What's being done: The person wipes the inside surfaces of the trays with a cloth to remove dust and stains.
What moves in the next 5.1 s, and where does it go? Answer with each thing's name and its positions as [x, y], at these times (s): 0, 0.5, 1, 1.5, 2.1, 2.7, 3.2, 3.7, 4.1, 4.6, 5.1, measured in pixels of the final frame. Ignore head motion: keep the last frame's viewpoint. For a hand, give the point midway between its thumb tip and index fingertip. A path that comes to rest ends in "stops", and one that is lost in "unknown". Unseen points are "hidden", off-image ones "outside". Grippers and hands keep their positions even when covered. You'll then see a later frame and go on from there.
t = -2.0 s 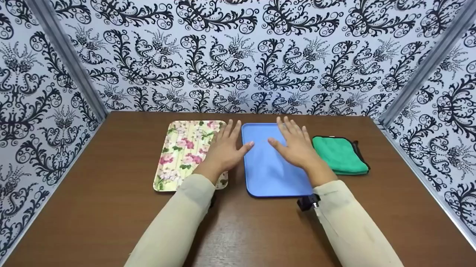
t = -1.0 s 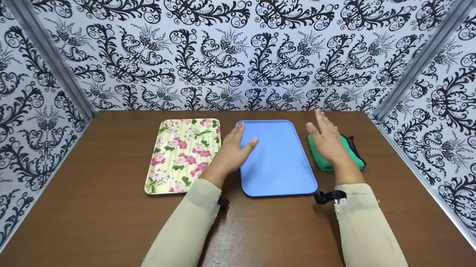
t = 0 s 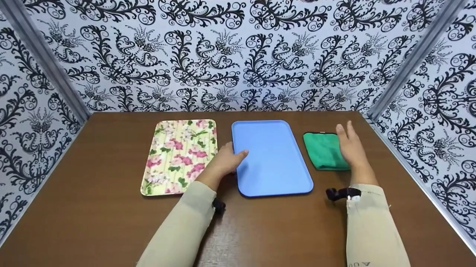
blue plastic tray: [269, 156] [269, 156] [269, 156] [269, 157] [270, 156] [273, 153] [272, 145] [273, 145] [269, 142] [266, 139] [266, 139]
green cloth with black trim: [329, 151] [329, 151] [328, 151] [328, 151] [328, 151] [326, 148] [328, 144] [325, 134] [314, 125] [296, 128] [286, 125]
left hand: [242, 149] [239, 163] [239, 169] [237, 170] [235, 165] [246, 158] [244, 152] [245, 152] [240, 150] stops
right hand: [346, 124] [357, 134] [349, 156] [348, 157] [348, 152] [343, 146] [339, 138] [334, 129] [324, 123] [301, 128] [291, 133]

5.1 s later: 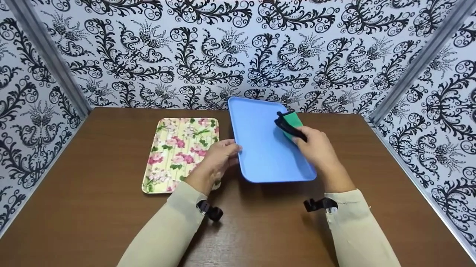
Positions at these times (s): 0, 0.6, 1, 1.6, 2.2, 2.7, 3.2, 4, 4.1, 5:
green cloth with black trim: [292, 127] [288, 130] [286, 132] [280, 134] [269, 139] [266, 143] [264, 150] [270, 154] [273, 154] [281, 151]
right hand: [295, 135] [291, 142] [288, 144] [279, 147] [266, 152] [261, 160] [261, 170] [277, 170] [279, 170] [292, 164]

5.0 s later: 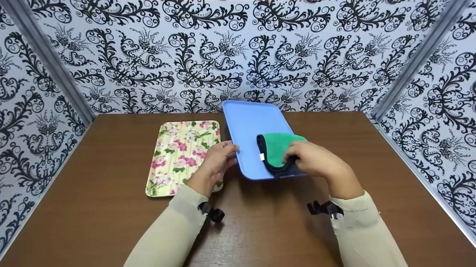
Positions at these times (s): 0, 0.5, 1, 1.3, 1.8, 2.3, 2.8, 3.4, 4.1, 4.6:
green cloth with black trim: [281, 151] [272, 148] [263, 143] [262, 140] [266, 133] [270, 129] [271, 122] [273, 118] [262, 115] [252, 114]
right hand: [293, 163] [276, 164] [260, 160] [260, 157] [266, 149] [272, 142] [274, 134] [276, 129] [262, 124] [251, 124]

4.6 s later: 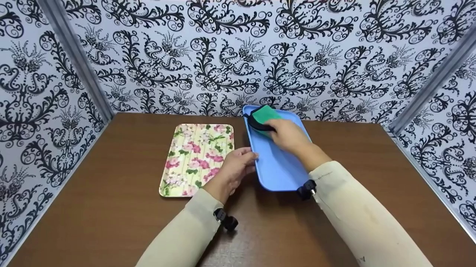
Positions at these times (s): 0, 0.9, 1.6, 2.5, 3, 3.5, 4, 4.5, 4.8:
green cloth with black trim: [268, 120] [267, 128] [269, 135] [285, 127] [288, 126] [284, 126] [274, 130] [267, 133] [267, 136]
right hand: [266, 130] [273, 142] [277, 148] [292, 138] [299, 136] [291, 138] [280, 142] [273, 147] [276, 149]

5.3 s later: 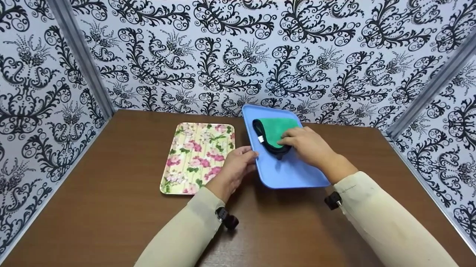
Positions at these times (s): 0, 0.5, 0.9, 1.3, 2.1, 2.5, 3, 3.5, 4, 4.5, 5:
green cloth with black trim: [276, 134] [287, 133] [287, 134] [282, 136] [272, 141] [273, 142] [281, 139] [287, 136] [283, 138] [278, 140] [273, 140]
right hand: [286, 146] [297, 144] [298, 145] [290, 149] [279, 156] [284, 156] [291, 151] [298, 148] [291, 153] [284, 156] [279, 157]

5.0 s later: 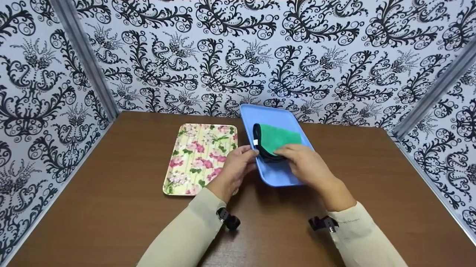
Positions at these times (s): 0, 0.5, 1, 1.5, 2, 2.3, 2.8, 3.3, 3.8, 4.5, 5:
green cloth with black trim: [276, 141] [275, 144] [283, 143] [288, 139] [286, 140] [282, 142] [273, 146] [274, 150] [280, 147] [289, 144] [288, 146]
right hand: [282, 158] [284, 159] [296, 156] [301, 151] [297, 154] [290, 156] [285, 160] [288, 163] [295, 159] [305, 155] [301, 158]

